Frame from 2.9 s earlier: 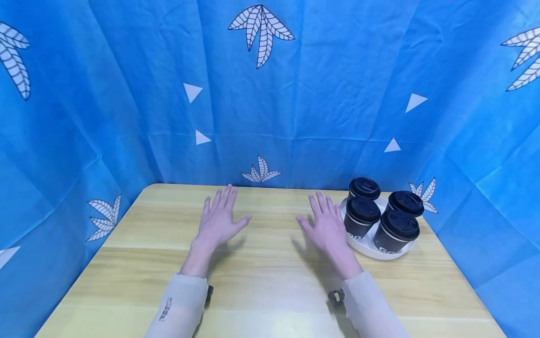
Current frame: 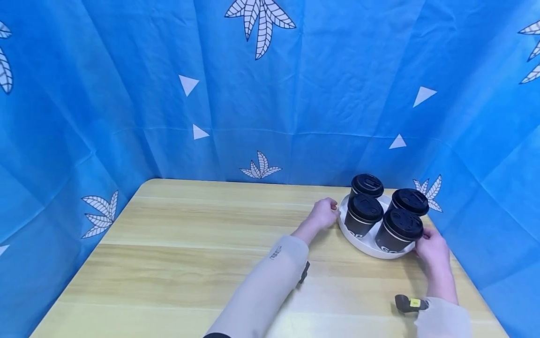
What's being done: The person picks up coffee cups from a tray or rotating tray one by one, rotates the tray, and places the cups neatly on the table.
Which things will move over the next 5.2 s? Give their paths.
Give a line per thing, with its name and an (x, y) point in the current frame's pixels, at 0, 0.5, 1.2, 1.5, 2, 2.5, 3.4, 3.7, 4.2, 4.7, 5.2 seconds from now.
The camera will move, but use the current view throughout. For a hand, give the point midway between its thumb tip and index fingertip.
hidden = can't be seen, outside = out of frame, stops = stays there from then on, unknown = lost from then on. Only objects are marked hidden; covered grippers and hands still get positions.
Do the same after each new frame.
white round tray: (379, 228) (378, 228) (343, 220) (322, 216) (289, 215) (279, 215) stops
black lidded coffee cup: (398, 231) (398, 231) (361, 222) (338, 217) (305, 214) (294, 213) stops
black lidded coffee cup: (407, 206) (407, 206) (369, 198) (345, 193) (308, 188) (297, 187) stops
black lidded coffee cup: (363, 216) (362, 216) (327, 210) (306, 208) (271, 209) (261, 211) stops
black lidded coffee cup: (365, 190) (365, 189) (331, 183) (308, 181) (273, 181) (261, 183) stops
left hand: (335, 208) (337, 211) (305, 207) (284, 207) (250, 210) (241, 213) stops
right hand: (419, 230) (417, 231) (380, 222) (355, 216) (321, 210) (312, 206) (312, 195) (307, 202) (299, 211) (293, 215) (294, 215)

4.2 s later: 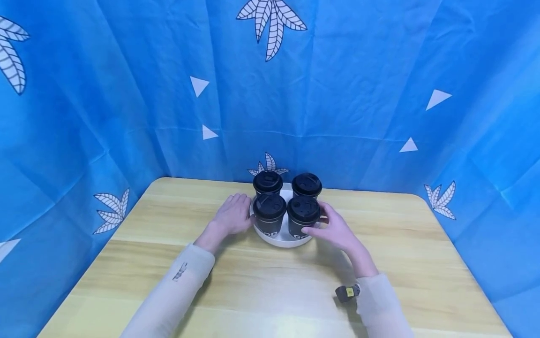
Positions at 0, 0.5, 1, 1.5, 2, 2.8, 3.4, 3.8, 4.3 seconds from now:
black lidded coffee cup: (302, 216) (302, 216) (303, 217) (304, 216) (305, 215) (312, 209) (319, 205) (326, 203) (335, 202)
right hand: (306, 214) (300, 218) (300, 218) (301, 217) (302, 216) (310, 210) (317, 208) (323, 206) (332, 205)

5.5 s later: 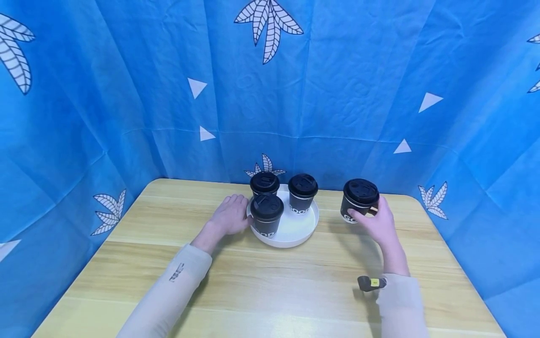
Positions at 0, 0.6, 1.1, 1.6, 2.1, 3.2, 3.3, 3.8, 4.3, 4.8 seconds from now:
black lidded coffee cup: (359, 201) (377, 202) (395, 207) (404, 213) stops
right hand: (357, 201) (377, 201) (397, 208) (406, 214) (409, 217) (418, 206) (417, 204) (409, 194) (385, 188) (356, 195)

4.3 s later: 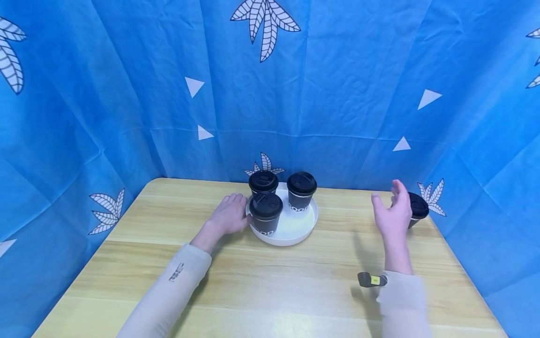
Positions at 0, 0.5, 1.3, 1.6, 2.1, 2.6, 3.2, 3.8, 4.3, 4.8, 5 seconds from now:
black lidded coffee cup: (300, 191) (300, 191) (300, 191) (300, 191) (301, 191) (303, 193) (304, 197) (304, 201) stops
black lidded coffee cup: (266, 213) (266, 213) (266, 213) (266, 213) (265, 213) (263, 211) (260, 207) (258, 204) stops
black lidded coffee cup: (263, 185) (263, 185) (263, 185) (263, 185) (264, 185) (266, 184) (270, 182) (274, 183) (276, 183) stops
right hand: (384, 186) (354, 193) (324, 208) (318, 210) (315, 213) (313, 216) (309, 221) (315, 214) (313, 217) (311, 220) (310, 221)

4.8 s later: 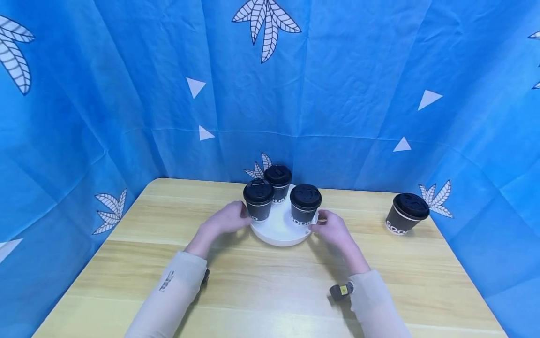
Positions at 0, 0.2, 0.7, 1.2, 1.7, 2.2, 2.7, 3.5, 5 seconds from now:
black lidded coffee cup: (305, 204) (304, 205) (304, 205) (304, 205) (304, 205) (305, 204) (305, 204) (310, 200) (340, 195)
right hand: (311, 220) (310, 221) (312, 211) (307, 206) (303, 208) (304, 207) (304, 206) (308, 202) (339, 197)

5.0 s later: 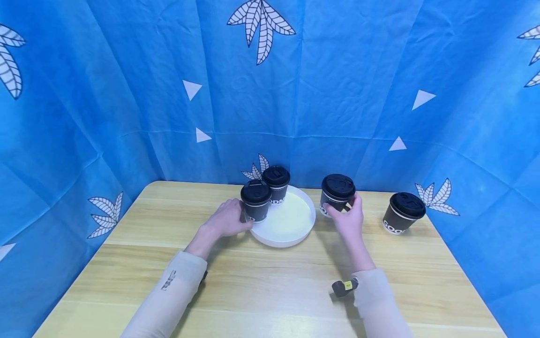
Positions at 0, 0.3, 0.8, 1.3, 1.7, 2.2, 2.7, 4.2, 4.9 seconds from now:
black lidded coffee cup: (337, 195) (342, 196) (353, 198) (360, 202) (363, 204) (366, 206) stops
right hand: (335, 197) (342, 198) (352, 200) (359, 203) (362, 206) (366, 208) (369, 214) (328, 206) (314, 214)

